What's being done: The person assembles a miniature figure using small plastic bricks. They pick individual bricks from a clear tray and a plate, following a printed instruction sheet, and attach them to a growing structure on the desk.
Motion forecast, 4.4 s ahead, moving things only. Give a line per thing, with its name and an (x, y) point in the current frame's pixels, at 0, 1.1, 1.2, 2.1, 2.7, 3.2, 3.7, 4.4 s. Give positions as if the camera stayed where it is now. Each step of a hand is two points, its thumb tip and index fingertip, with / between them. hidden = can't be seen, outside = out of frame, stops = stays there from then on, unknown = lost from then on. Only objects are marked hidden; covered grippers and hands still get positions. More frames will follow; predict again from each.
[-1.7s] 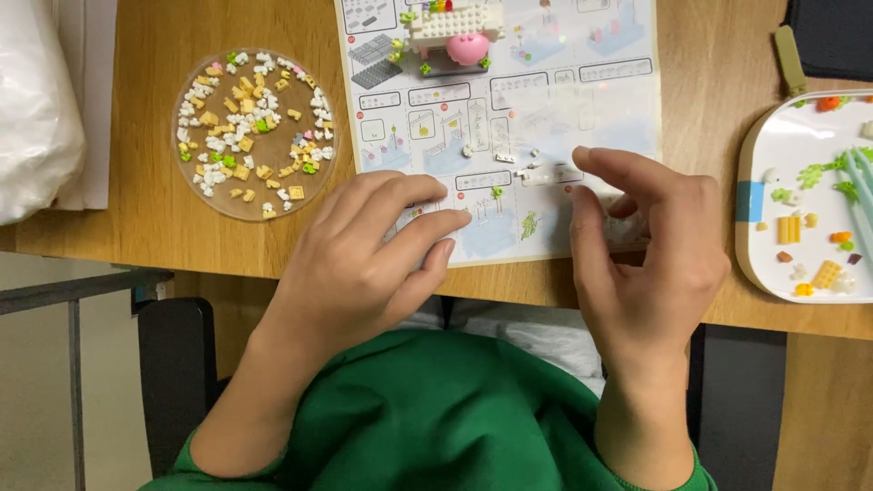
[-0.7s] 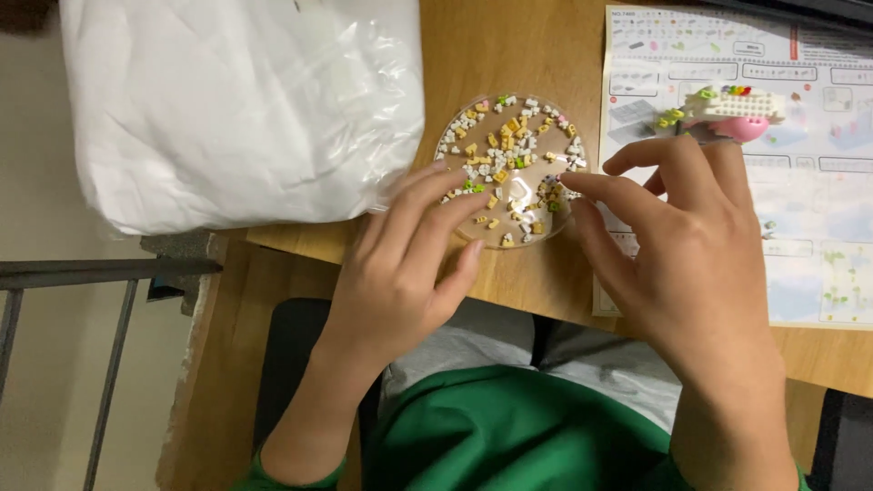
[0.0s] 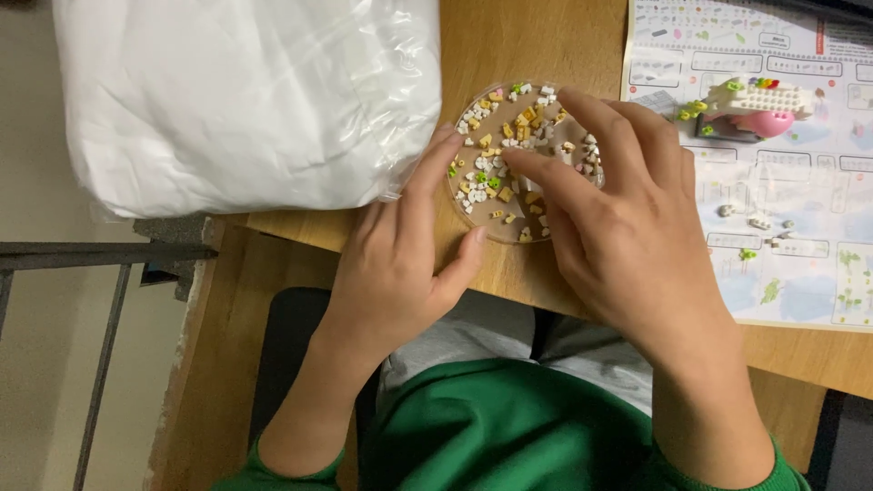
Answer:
tiny white brick: hidden hidden hidden hidden hidden hidden (456, 182) (441, 222)
left hand: (475, 222)/(452, 142) (452, 194)/(461, 152) (450, 185)/(451, 154) (456, 171)/(453, 170) (456, 173)/(454, 163) (448, 175)/(451, 165) (444, 190)/(447, 179) (428, 227)/(428, 220)
right hand: (549, 180)/(514, 151) (602, 147)/(587, 129) (617, 146)/(606, 130) (631, 167)/(593, 152) (599, 184)/(569, 167) (550, 187)/(526, 169) (507, 157)/(518, 157) (655, 206)/(626, 178)

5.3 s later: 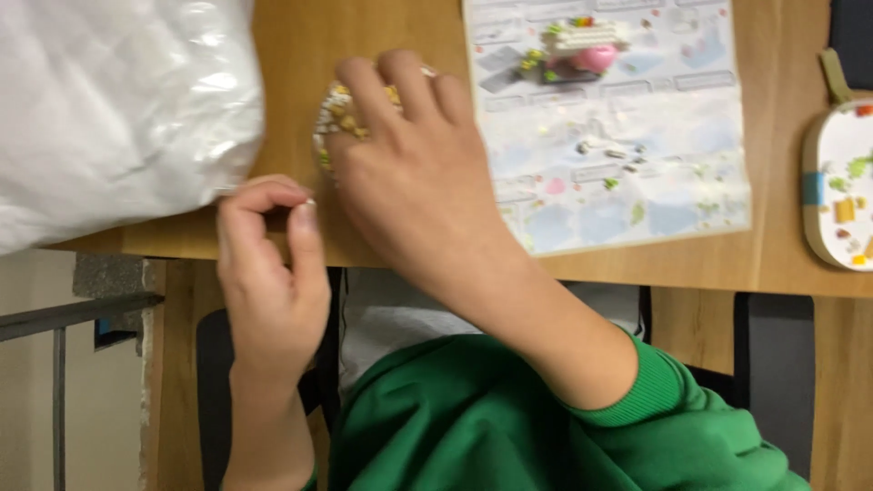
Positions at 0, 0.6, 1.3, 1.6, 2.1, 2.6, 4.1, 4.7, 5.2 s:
tiny white brick: (311, 202) (328, 204) (324, 206) (326, 206) (327, 211) (329, 207) (667, 157) hidden hidden
left hand: (295, 208)/(297, 202) (313, 205)/(308, 208) (317, 213)/(308, 198) (318, 220)/(325, 195) (312, 220)/(315, 201) (318, 215)/(312, 197) (636, 189)/(661, 158) (591, 193)/(618, 185) (601, 197)/(633, 182)
right hand: (345, 154)/(353, 146) (378, 142)/(381, 166) (407, 135)/(408, 143) (410, 133)/(418, 148) (341, 180)/(358, 161) (367, 148)/(386, 162) (706, 182)/(738, 140) (646, 209)/(653, 192) (661, 192)/(653, 175)

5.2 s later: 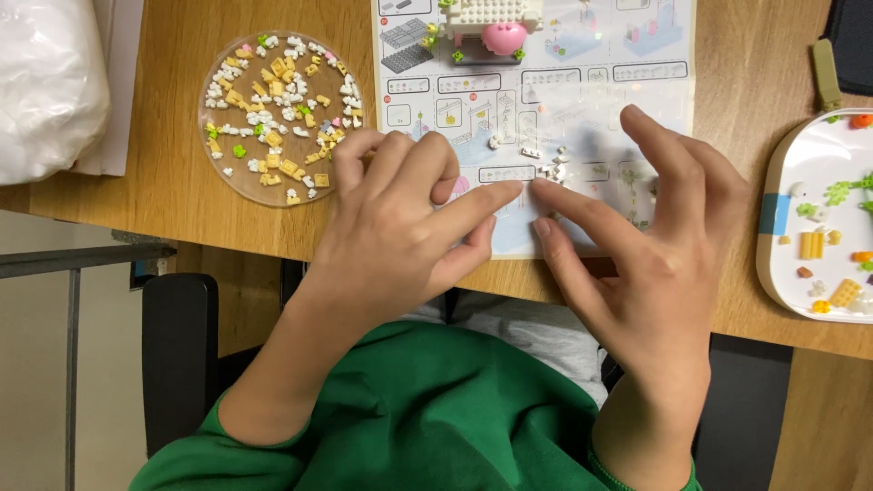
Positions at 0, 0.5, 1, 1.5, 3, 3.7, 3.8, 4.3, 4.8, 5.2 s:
white and pink miniature brick model: (490, 26) (490, 26) (490, 26) (490, 26) (472, 95) (449, 174) (436, 156) (428, 145) (425, 145) (414, 143)
left hand: (483, 203)/(513, 189) (443, 182)/(459, 182) (435, 177)/(436, 155) (343, 147)/(351, 127) (510, 124)/(487, 53) (472, 208)/(477, 113) (461, 185)/(456, 93) (426, 181)/(420, 91) (390, 170)/(392, 104) (372, 166)/(377, 108)
right hand: (545, 204)/(538, 184) (548, 200)/(538, 178) (623, 183)/(614, 165) (655, 182)/(646, 180) (643, 166)/(641, 162) (630, 194)/(638, 179) (631, 192)/(638, 175) (573, 136)/(586, 131) (567, 135)/(577, 130) (572, 131)/(584, 130)

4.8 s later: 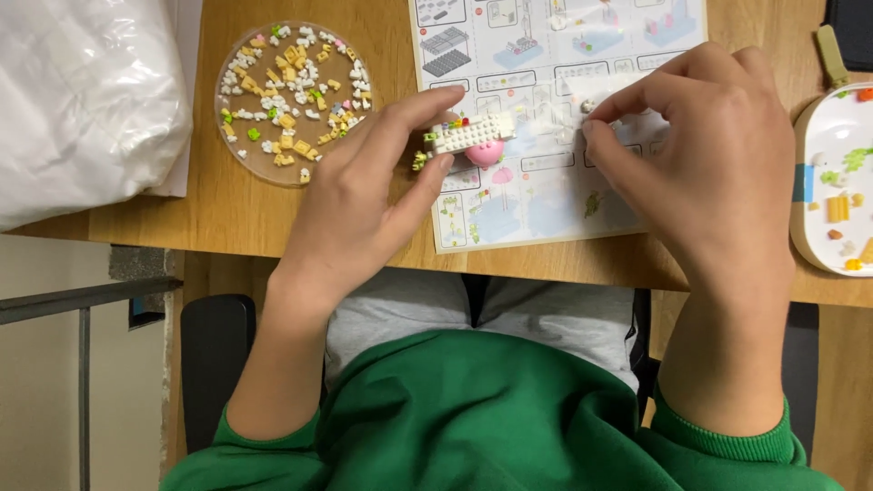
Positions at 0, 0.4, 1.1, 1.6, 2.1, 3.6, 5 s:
white and pink miniature brick model: (471, 138) (462, 139) (523, 150) (520, 152) (505, 157) (513, 133) (482, 106)
small white brick: hidden (599, 115) (656, 123) (612, 136) (520, 147) (698, 111) (690, 113)
left hand: (447, 159)/(451, 97) (432, 156)/(440, 101) (493, 167)/(505, 116) (488, 169)/(495, 111) (481, 176)/(489, 113) (460, 153)/(479, 157) (442, 126)/(427, 113)
right hand: (598, 120)/(606, 115) (602, 116)/(613, 115) (673, 119)/(679, 128) (627, 126)/(633, 125) (530, 119)/(537, 125) (717, 104)/(719, 114) (706, 107)/(711, 116)

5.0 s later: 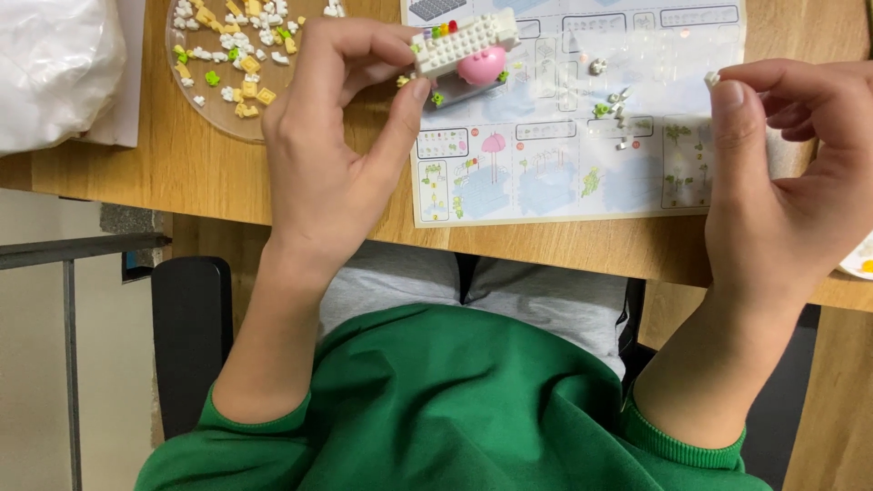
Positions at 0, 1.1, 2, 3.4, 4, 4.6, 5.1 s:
white and pink miniature brick model: (465, 55) (463, 57) (468, 86) (482, 91) (438, 108) (439, 115) (442, 122)
small white brick: (712, 79) (713, 79) (708, 81) (672, 85) (456, 108) hidden hidden
left hand: (417, 78)/(398, 59) (415, 82)/(398, 61) (431, 107)/(394, 61) (447, 107)/(443, 74) (436, 138)/(433, 88) (448, 141)/(432, 103) (450, 145)/(436, 106)
right hand: (731, 72)/(736, 84) (731, 81)/(729, 84) (728, 83)/(724, 81) (695, 72)/(691, 83) (477, 82)/(472, 85) (464, 99)/(488, 92) (474, 89)/(511, 66)

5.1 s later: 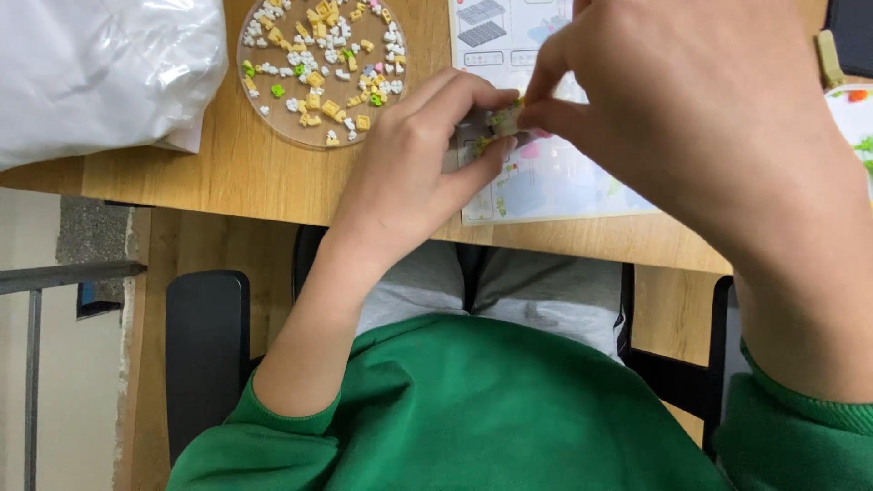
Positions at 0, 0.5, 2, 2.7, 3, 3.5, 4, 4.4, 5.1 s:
white and pink miniature brick model: (507, 124) (541, 120) (554, 113) (547, 116) (547, 114) (546, 115) (542, 115) (543, 115) (517, 124)
tiny white brick: hidden hidden (643, 147) (643, 147) (643, 147) (643, 147) (634, 126) (628, 115) (513, 133)
left hand: (513, 144)/(504, 109) (520, 129)/(525, 98) (532, 110)/(528, 99) (506, 139)/(524, 93) (506, 131)/(526, 91) (511, 132)/(524, 96) (509, 133)/(519, 92) (517, 135)/(511, 85) (506, 150)/(513, 96)
right hand: (529, 98)/(560, 79) (728, 75)/(744, 80) (690, 115)/(690, 113) (681, 120)/(682, 120) (681, 122)/(679, 121) (664, 123)/(670, 127) (641, 123)/(656, 119) (632, 112)/(646, 104) (532, 114)/(532, 117)

